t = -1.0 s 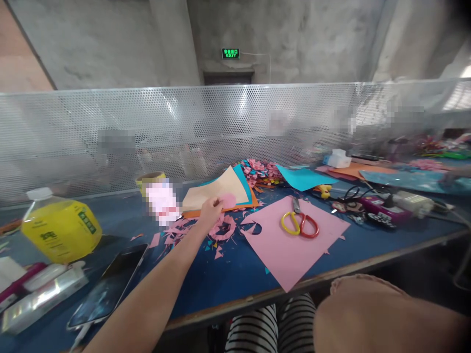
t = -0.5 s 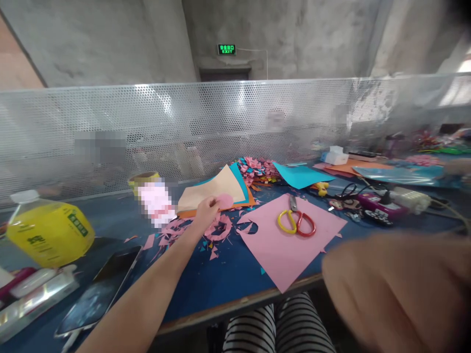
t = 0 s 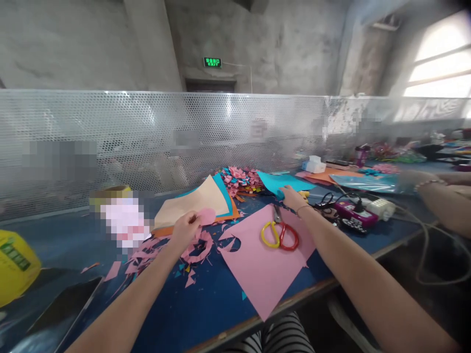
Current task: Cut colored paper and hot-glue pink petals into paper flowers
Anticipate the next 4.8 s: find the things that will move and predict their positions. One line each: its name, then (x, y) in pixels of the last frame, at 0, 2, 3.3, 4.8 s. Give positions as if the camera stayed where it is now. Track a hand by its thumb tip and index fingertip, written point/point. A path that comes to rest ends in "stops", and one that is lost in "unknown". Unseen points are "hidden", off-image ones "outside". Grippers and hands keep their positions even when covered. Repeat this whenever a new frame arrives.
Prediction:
blue paper sheet: (283, 183) (276, 173) (273, 180) (280, 188)
left hand: (201, 217)/(196, 224) (203, 219)/(199, 226) (199, 220)/(197, 226) (212, 217)/(206, 220)
right hand: (285, 198)/(280, 191) (290, 182)/(293, 187) (283, 185)/(287, 195) (219, 211)/(223, 216)

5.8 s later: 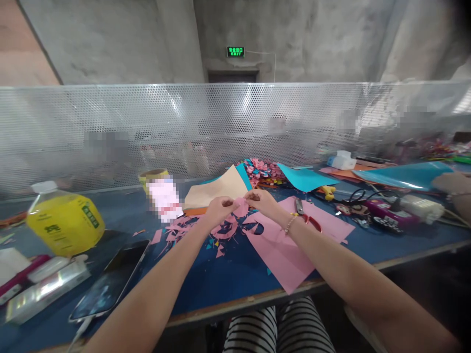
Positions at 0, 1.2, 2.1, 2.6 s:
pink serrated paper ring: (224, 227) (241, 209) (239, 204) (239, 204)

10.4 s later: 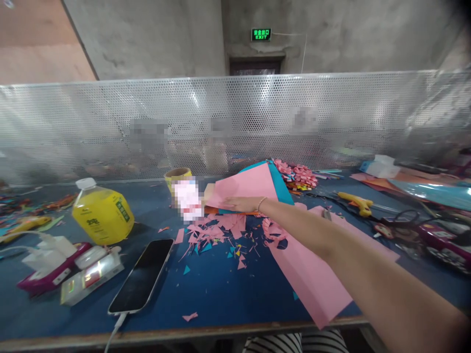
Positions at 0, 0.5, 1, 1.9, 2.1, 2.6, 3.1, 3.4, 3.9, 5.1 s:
small pink paper circle: hidden (276, 220) hidden hidden hidden (305, 210) stops
pink serrated paper ring: (274, 230) (274, 227) (270, 209) (256, 220) (258, 221) hidden hidden hidden hidden hidden
pink paper sheet with cutout: (324, 263) (324, 263) (324, 263) (324, 263) (324, 263) (324, 263) (324, 263) (324, 263) (324, 262) (335, 266)
red and yellow scissors: hidden (323, 237) (323, 237) (323, 237) (323, 237) (323, 237) (332, 237) (338, 236) (346, 236) (396, 315)
right hand: (231, 209)/(222, 206) (283, 223)/(287, 223) (284, 214)/(283, 212) (293, 220)/(295, 216) (289, 223)/(289, 218) (305, 206)/(308, 202) unknown

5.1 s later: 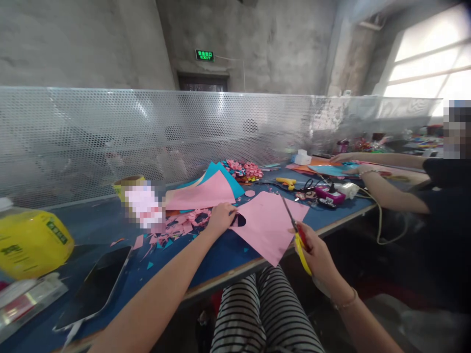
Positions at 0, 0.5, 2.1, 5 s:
pink paper sheet with cutout: (270, 226) (269, 225) (229, 187) hidden
red and yellow scissors: (298, 238) (294, 238) (258, 163) (239, 195)
left hand: (236, 212)/(238, 212) (237, 210)/(238, 210) (217, 198)/(218, 194) unknown
right hand: (294, 242)/(292, 222) (293, 245)/(291, 231) (249, 166)/(246, 168) (234, 201)/(238, 200)

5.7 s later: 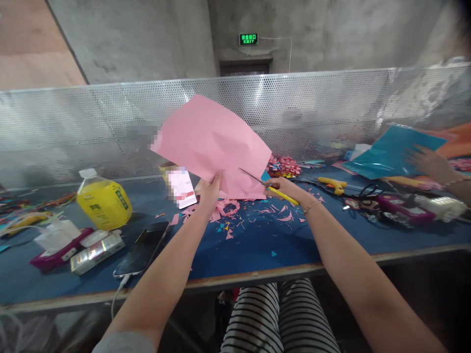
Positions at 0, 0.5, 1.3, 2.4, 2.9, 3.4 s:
pink paper sheet with cutout: (213, 145) (218, 151) hidden (225, 145) (167, 153) (170, 156)
red and yellow scissors: (271, 189) (271, 189) (273, 189) (276, 190) (278, 184) (253, 200)
right hand: (262, 194)/(265, 193) (264, 195)/(267, 194) (265, 194)/(265, 191) (268, 196)/(266, 191) (269, 180)/(270, 183) (244, 197)/(247, 204)

